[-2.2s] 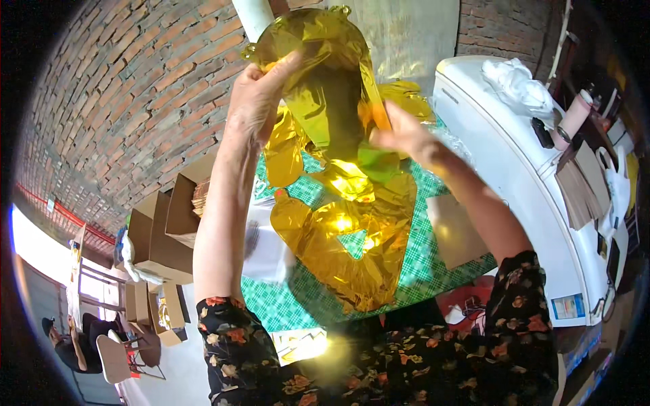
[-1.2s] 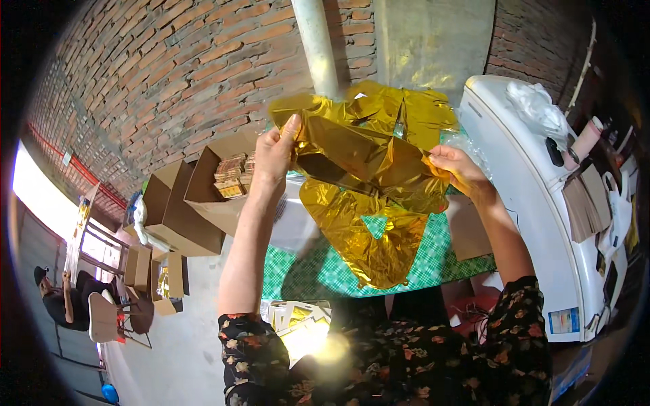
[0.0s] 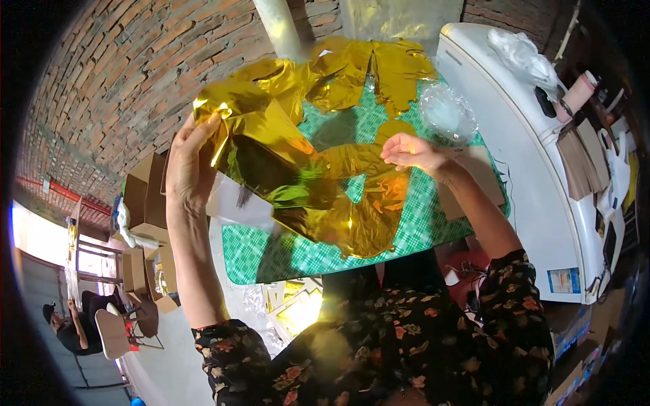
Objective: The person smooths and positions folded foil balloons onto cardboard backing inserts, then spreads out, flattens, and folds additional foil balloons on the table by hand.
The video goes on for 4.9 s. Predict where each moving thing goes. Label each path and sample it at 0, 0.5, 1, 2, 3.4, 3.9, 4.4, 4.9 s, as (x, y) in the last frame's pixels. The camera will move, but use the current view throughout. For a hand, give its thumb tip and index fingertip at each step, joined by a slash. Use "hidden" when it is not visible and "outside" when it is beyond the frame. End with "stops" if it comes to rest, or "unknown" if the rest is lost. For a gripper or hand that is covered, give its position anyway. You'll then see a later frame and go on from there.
gold foil balloon with a rounded end: (274, 157) (292, 117) (322, 157) (356, 183) (354, 192) (347, 200) stops
left hand: (214, 117)/(221, 103) (207, 57)/(223, 43) (267, 233)/(267, 225) (363, 261)/(380, 271) (373, 250)/(394, 265) (359, 263)/(376, 275) stops
right hand: (391, 159)/(385, 154) (356, 170)/(345, 161) (378, 93)/(387, 94) (347, 113)/(348, 111) (403, 253)/(399, 235) (405, 253)/(396, 234) stops

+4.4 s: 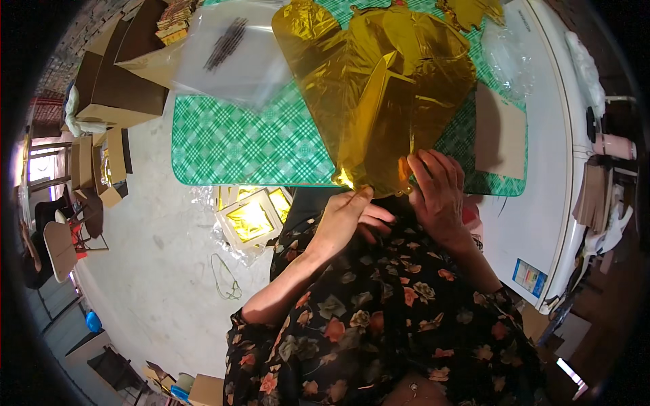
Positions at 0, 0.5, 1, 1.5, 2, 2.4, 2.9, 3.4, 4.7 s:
gold foil balloon with a rounded end: (391, 96) (391, 95) (394, 90) (422, 76) (425, 69) (425, 69) (425, 69) (425, 69) (401, 74)
left hand: (365, 185)/(379, 203) (360, 184)/(378, 199) (343, 195)/(341, 181) (398, 171)/(402, 120) (386, 170)/(390, 123) (389, 171)/(393, 124) (388, 171)/(395, 124) (394, 169)/(400, 123) (388, 179)/(373, 139)
right hand: (417, 187)/(417, 156) (419, 187)/(414, 161) (418, 185)/(415, 160) (413, 192)/(412, 164) (375, 154)/(376, 111) (391, 66)/(400, 36) (408, 45)/(421, 21) (343, 37)/(346, 9) (293, 112)/(299, 96)

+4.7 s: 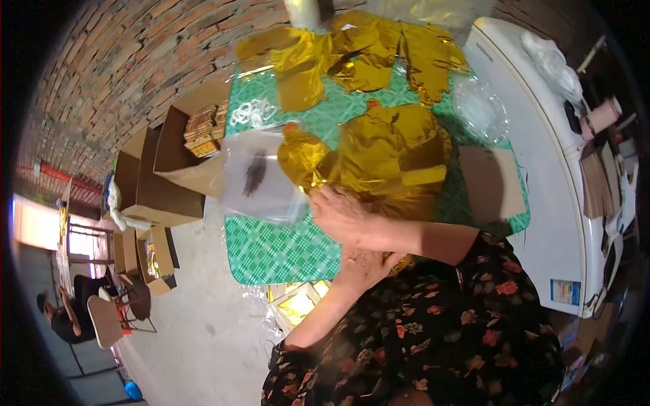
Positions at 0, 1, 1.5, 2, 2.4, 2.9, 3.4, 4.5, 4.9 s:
gold foil balloon with a rounded end: (386, 175) (391, 183) (392, 191) (387, 194) (385, 197) (387, 190) (391, 177) stops
left hand: (403, 256)/(385, 226) (380, 226)/(370, 194) (367, 228)/(370, 204) (359, 234)/(366, 215) (358, 239)/(363, 228) (361, 231)/(363, 219) (388, 201)/(376, 168) stops
right hand: (317, 220)/(319, 207) (424, 251)/(421, 233) (413, 264)/(413, 245) (409, 271)/(409, 248) (408, 271)/(408, 249) (404, 274)/(408, 248) (403, 274)/(408, 249) (310, 164)/(303, 150) (362, 155)/(360, 123)

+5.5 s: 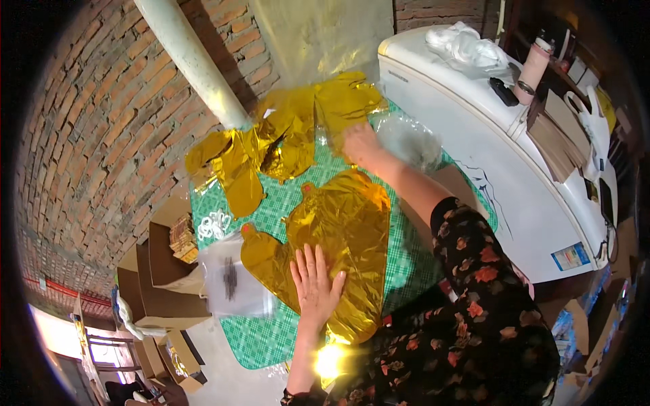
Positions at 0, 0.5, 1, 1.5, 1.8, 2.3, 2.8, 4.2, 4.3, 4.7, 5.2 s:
gold foil balloon with branching lobes: (345, 107) (344, 108) (345, 106) (345, 98) (345, 97) (340, 99) (323, 76) (211, 129) (204, 142) (176, 235) (278, 262)
left hand: (343, 273)/(317, 247) (330, 272)/(303, 245) (318, 222)/(306, 198) (341, 122)/(324, 102) (334, 118)/(333, 112) (314, 94)/(318, 98) (296, 73)/(301, 77) (85, 109)/(105, 90) (78, 114)/(98, 93) (43, 280)/(83, 286) (211, 317)/(203, 294)
right hand: (346, 146)/(348, 135) (342, 148)/(343, 147) (343, 115)/(341, 112) (345, 116)/(341, 104) (341, 115)/(338, 106) (339, 135)/(341, 132) (339, 121)/(333, 110) (286, 172)/(287, 174) (287, 190)/(288, 186) (276, 212)/(261, 209) (324, 212)/(320, 203)

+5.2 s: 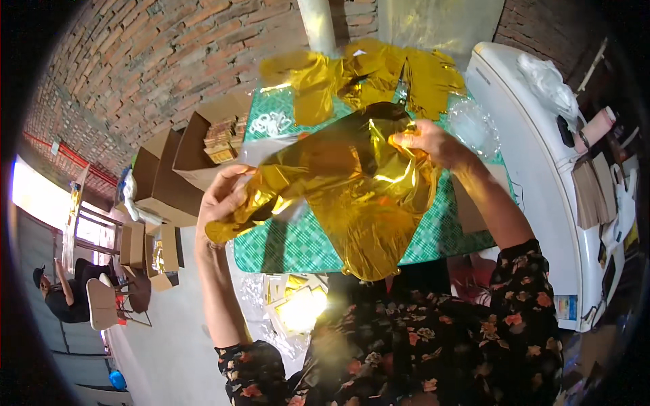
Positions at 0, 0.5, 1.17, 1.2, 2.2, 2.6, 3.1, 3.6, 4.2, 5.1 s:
gold foil balloon with branching lobes: (340, 162) (363, 196) (380, 207) (377, 206) (382, 205) (381, 204) (385, 207) (386, 205) stops
left hand: (243, 192)/(245, 169) (276, 229)/(278, 231) (359, 276)/(348, 285) (359, 275)/(347, 285) (359, 268)/(352, 282) (357, 268)/(349, 278) (368, 233)/(355, 210) (391, 235)/(378, 200) stops
right hand: (397, 140)/(391, 135) (419, 127)/(424, 136) (385, 133)/(394, 132) (381, 134)/(390, 132) (365, 140)/(375, 139) (354, 143)/(372, 141) (353, 144)/(365, 136) (354, 143)/(368, 137) (357, 135)/(364, 122) (348, 191)/(338, 171)

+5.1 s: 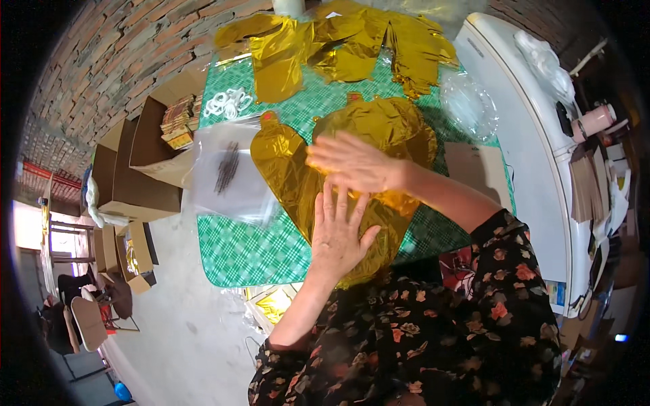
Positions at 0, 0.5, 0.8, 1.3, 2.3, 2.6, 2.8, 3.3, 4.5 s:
left hand: (378, 225)/(364, 190) (378, 226)/(365, 191) (379, 225)/(364, 189) (364, 167)/(350, 132) (362, 156)/(347, 129) (365, 159)/(353, 130) (369, 160)/(356, 131) (371, 162)/(353, 140) (368, 156)/(345, 131)
right hand: (327, 179)/(312, 154) (347, 179)/(334, 149) (359, 180)/(349, 153) (358, 181)/(344, 153) (389, 154)/(391, 132) (406, 113)/(420, 108) (404, 110)/(413, 107) (384, 98)/(384, 100) (375, 143)/(368, 133)

